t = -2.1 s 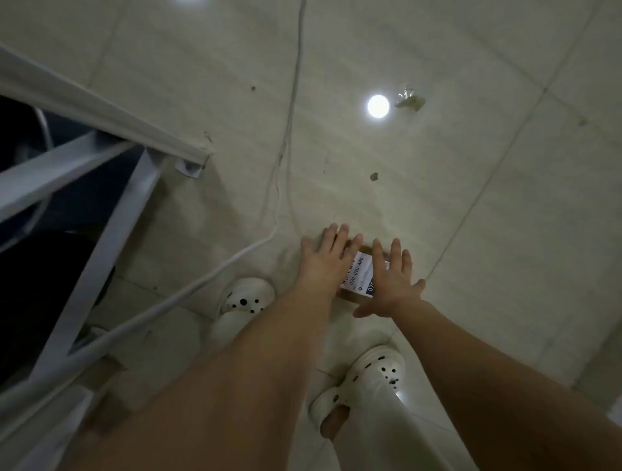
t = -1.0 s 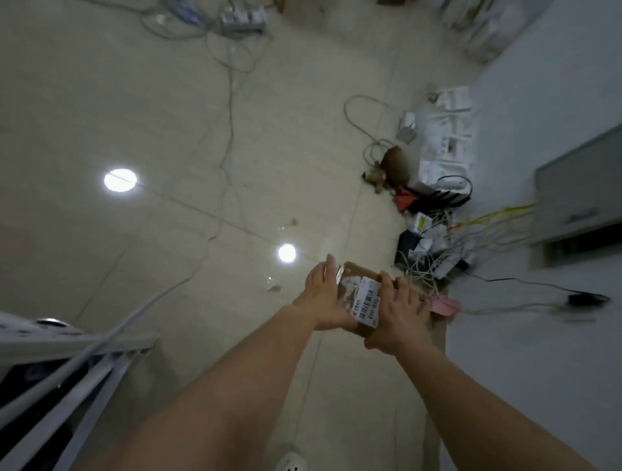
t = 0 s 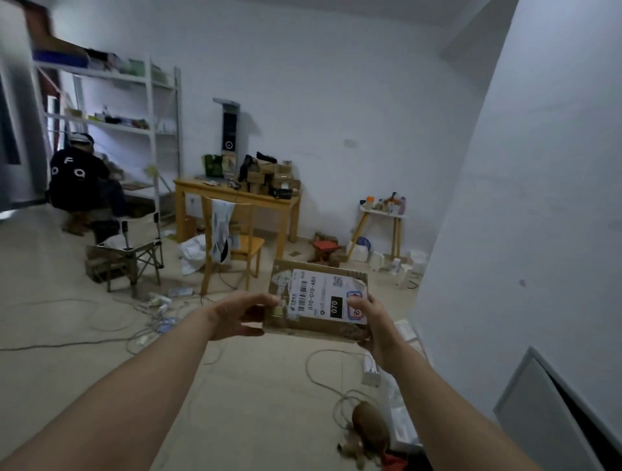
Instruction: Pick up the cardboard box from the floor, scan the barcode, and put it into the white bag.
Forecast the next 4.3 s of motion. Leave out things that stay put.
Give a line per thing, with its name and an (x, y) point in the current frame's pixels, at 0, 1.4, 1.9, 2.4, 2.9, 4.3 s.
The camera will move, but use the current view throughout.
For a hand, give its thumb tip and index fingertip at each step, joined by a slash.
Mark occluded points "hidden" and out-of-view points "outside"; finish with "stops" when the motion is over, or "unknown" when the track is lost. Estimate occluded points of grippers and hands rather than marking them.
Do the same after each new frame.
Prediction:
small cardboard box with white label: (319, 300) (310, 204) (296, 192) (285, 178) (272, 170) (224, 174)
left hand: (283, 312)/(283, 309) (308, 203)/(307, 210) (297, 191)/(294, 199) (287, 177)/(284, 183) (276, 171)/(271, 175) (230, 177)/(222, 178)
right hand: (342, 306)/(346, 295) (315, 204)/(320, 215) (305, 196)/(303, 198) (291, 182)/(291, 186) (278, 174)/(277, 177) (240, 181)/(239, 182)

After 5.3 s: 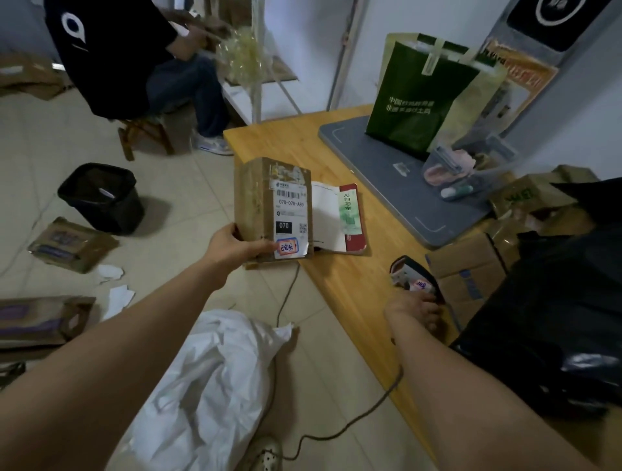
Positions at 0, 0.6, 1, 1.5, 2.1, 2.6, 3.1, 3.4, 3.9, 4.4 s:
small cardboard box with white label: (274, 210) (275, 219) (260, 272) (283, 332) (289, 346) (295, 350) (320, 288) (304, 303) (243, 348) (196, 358)
grey handheld barcode scanner: (413, 286) (380, 275) (351, 314) (355, 380) (371, 433) (387, 410) (398, 332) (387, 363) (301, 448) (247, 438)
black plastic package: (549, 311) (549, 311) (549, 311) (467, 338) (448, 357) (431, 308) (414, 261) (410, 276) (396, 281) (396, 281)
left hand: (277, 248)/(257, 233) (273, 251)/(257, 234) (264, 302)/(249, 269) (287, 367)/(273, 329) (297, 379)/(277, 337) (300, 384)/(282, 344) (322, 314)/(304, 291) (307, 329)/(293, 305) (251, 384)/(232, 334) (201, 385)/(189, 346)
right hand: (405, 298)/(437, 298) (352, 293)/(364, 291) (329, 322)/(337, 316) (347, 390)/(363, 379) (352, 430)/(366, 429) (367, 409)/(383, 401) (379, 337)/(397, 327) (367, 370)/(376, 358) (273, 436)/(280, 445) (223, 435)/(230, 438)

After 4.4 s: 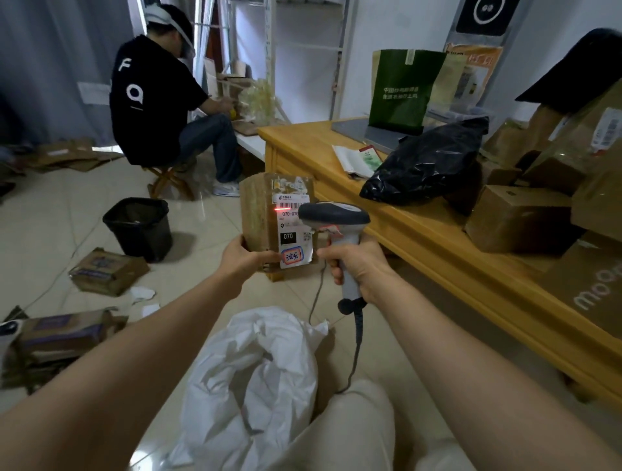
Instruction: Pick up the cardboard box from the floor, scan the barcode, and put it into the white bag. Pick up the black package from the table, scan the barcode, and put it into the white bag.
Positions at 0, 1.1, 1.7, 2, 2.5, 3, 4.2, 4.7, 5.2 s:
small cardboard box with white label: (278, 221) (251, 358) (270, 364) stops
grey handheld barcode scanner: (342, 238) (317, 295) (352, 272) (425, 232) (475, 229) (458, 216) (420, 200) (406, 209) (369, 258)
black plastic package: (428, 163) (428, 163) (428, 163) (428, 163) (435, 154) (384, 125) (326, 135) (317, 145) (283, 214)
left hand: (281, 256)/(262, 238) (257, 337)/(242, 355) (309, 253)/(301, 253) (385, 207)/(373, 184) (433, 177)/(430, 149) (348, 127)/(343, 118) (284, 137)/(283, 131) (277, 147)/(275, 141) (231, 228)/(226, 221)
right hand: (317, 253)/(325, 250) (298, 302)/(303, 301) (334, 273)/(338, 278) (402, 229)/(406, 235) (450, 223)/(450, 230) (431, 208)/(434, 216) (381, 196)/(398, 204) (370, 203)/(386, 210) (342, 255)/(349, 260)

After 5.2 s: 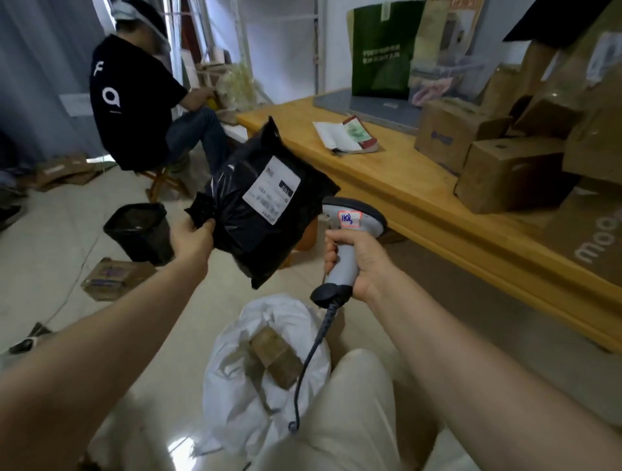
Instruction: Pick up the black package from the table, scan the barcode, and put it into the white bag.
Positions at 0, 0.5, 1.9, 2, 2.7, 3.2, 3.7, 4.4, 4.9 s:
grey handheld barcode scanner: (348, 238) (326, 276) (613, 188) outside hidden outside outside (494, 179) (460, 180)
black plastic package: (264, 202) (238, 330) hidden hidden hidden hidden hidden hidden (308, 259)
smaller black plastic package: outside outside outside outside outside outside outside (426, 118) (395, 152)
left hand: (209, 224)/(205, 218) (221, 310)/(224, 312) (561, 88)/(560, 61) outside outside outside outside (385, 113)/(394, 109) (393, 164)/(337, 171)
right hand: (320, 238)/(326, 243) (306, 278)/(309, 278) (560, 179)/(565, 184) outside unknown

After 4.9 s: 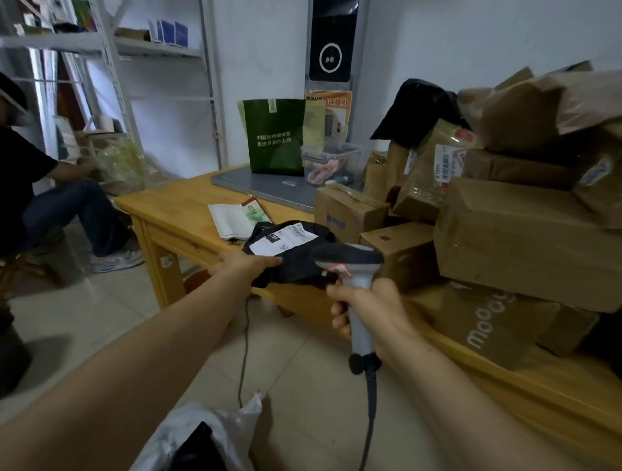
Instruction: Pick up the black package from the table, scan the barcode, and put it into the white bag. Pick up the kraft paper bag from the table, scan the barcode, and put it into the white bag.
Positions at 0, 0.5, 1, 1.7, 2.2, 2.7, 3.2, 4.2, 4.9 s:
grey handheld barcode scanner: (355, 286) (343, 239) (344, 223) (341, 223) (328, 259) (243, 368) (251, 381) outside outside
smaller black plastic package: (290, 253) (289, 260) (291, 263) (287, 263) (275, 269) (154, 432) outside hidden hidden
kraft paper JOOKI bag: (539, 112) (539, 112) (539, 112) (539, 112) (539, 112) hidden hidden (541, 107) (534, 33)
left hand: (291, 259)/(236, 264) (263, 254)/(244, 274) (256, 281)/(237, 279) (255, 256)/(235, 256) (255, 257)/(236, 251) (132, 416)/(119, 417) outside (573, 129)/(571, 45) (500, 19)/(495, 34)
right hand: (326, 289)/(332, 296) (312, 233)/(320, 242) (312, 220)/(316, 225) (308, 217)/(313, 227) (296, 254)/(303, 267) (206, 373)/(217, 383) (219, 383)/(229, 393) outside outside

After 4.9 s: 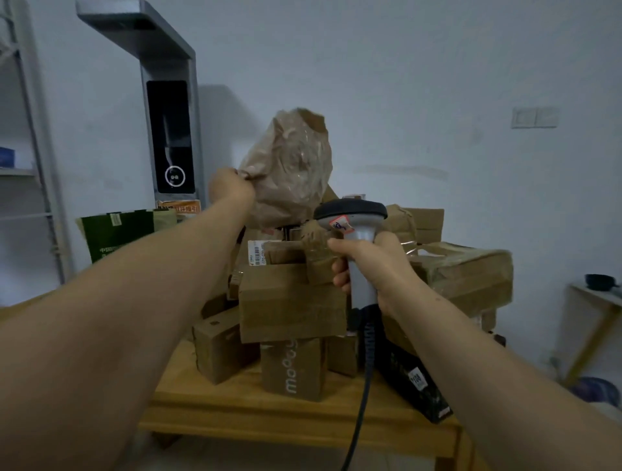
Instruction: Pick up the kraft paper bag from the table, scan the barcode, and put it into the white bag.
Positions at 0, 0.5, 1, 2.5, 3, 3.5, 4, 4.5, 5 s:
grey handheld barcode scanner: (358, 241) (233, 305) (166, 386) outside outside outside outside outside outside
kraft paper JOOKI bag: (289, 170) (135, 255) (96, 381) outside outside outside outside outside outside
left hand: (233, 178)/(238, 183) (64, 287)/(78, 279) (84, 414)/(25, 435) outside outside outside outside outside outside
right hand: (328, 242)/(339, 247) (197, 312)/(207, 321) (132, 398)/(144, 402) outside outside outside outside outside outside

